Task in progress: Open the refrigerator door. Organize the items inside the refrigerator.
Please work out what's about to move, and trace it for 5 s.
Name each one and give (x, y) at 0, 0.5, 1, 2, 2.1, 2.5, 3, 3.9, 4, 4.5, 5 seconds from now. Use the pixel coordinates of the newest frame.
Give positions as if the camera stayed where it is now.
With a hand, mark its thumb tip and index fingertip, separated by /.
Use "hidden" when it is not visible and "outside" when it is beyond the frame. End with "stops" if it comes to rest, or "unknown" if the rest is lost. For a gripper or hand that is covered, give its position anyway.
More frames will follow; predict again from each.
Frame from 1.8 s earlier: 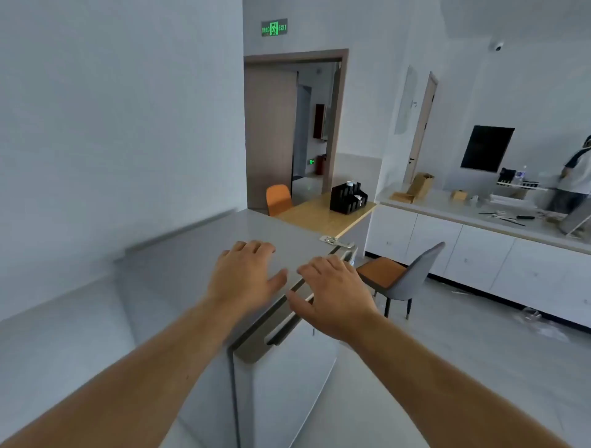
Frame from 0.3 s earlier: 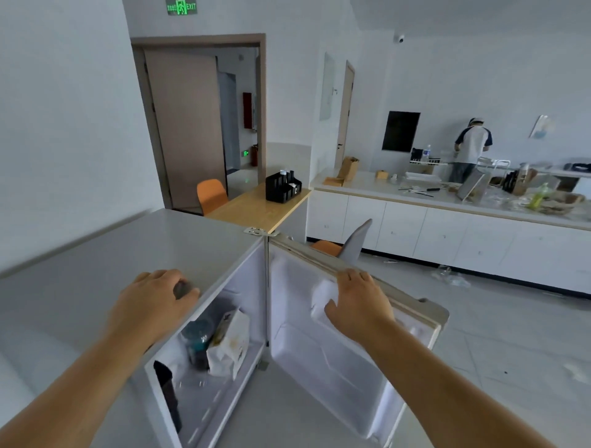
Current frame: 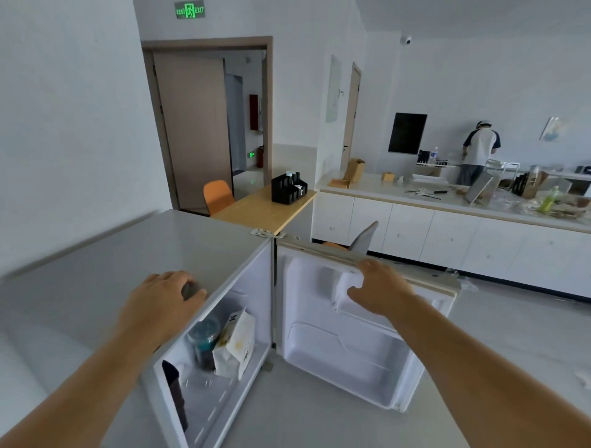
mini fridge door: (353, 325) (326, 318) stops
white and yellow milk carton: (235, 345) (235, 345) (236, 339) (239, 331) (233, 326) stops
small clear plastic cup: (199, 381) (199, 381) (199, 381) (199, 381) (199, 381) (199, 381) (199, 381) (192, 376) (192, 363) (218, 353) (215, 345)
dark brown plastic container: (171, 380) (171, 380) (171, 380) (171, 380) (171, 380) (171, 380) (171, 380) (171, 380) (171, 380) (171, 380) (167, 368)
dark brown plastic container: (179, 411) (179, 411) (179, 411) (179, 411) (179, 411) (179, 411) (179, 411) (179, 411) (179, 411) (179, 411) (156, 405)
left hand: (202, 289)/(194, 289) (209, 295)/(199, 281) (254, 346)/(242, 330) (242, 352)/(246, 349) (240, 347)/(241, 340) (203, 358)/(215, 354) (225, 373)/(242, 374) (200, 395)/(212, 388) (197, 393)/(205, 391) (212, 376)/(218, 375) (173, 376)/(195, 367)
right hand: (352, 288)/(358, 268) (310, 380)/(311, 371) (270, 397)/(269, 400) (244, 319)/(240, 315) (240, 315)/(234, 308) (199, 344)/(207, 314) (228, 382)/(240, 351) (194, 396)/(198, 367) (197, 390)/(201, 360) (221, 370)/(218, 341) (170, 353)/(182, 359)

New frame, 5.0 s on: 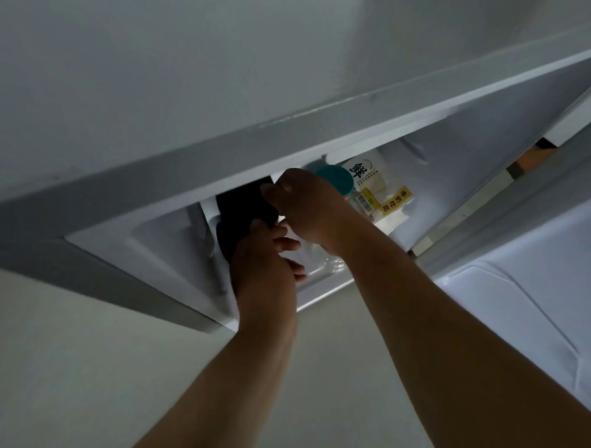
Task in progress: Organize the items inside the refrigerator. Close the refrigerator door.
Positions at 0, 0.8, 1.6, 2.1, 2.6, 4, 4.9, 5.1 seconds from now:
small clear plastic cup: (332, 262) (332, 262) (332, 262) (332, 262) (332, 262) outside (106, 405) outside
dark brown plastic container: (248, 211) (271, 222) (302, 222) stops
dark brown plastic container: (227, 244) (241, 248) (234, 242) (255, 235) (256, 227) (228, 295) stops
left hand: (257, 224)/(292, 231) (292, 245)/(303, 253) (273, 290)/(267, 274) (270, 258)/(257, 255) (261, 248)/(269, 244) (262, 375)/(264, 386) (172, 386)/(161, 415) outside
right hand: (267, 187)/(280, 208) (293, 219)/(302, 216) (255, 262)/(242, 224) (268, 263)/(247, 235) (261, 263)/(249, 240) (281, 376)/(293, 365) (219, 386)/(234, 390) outside/(406, 420)

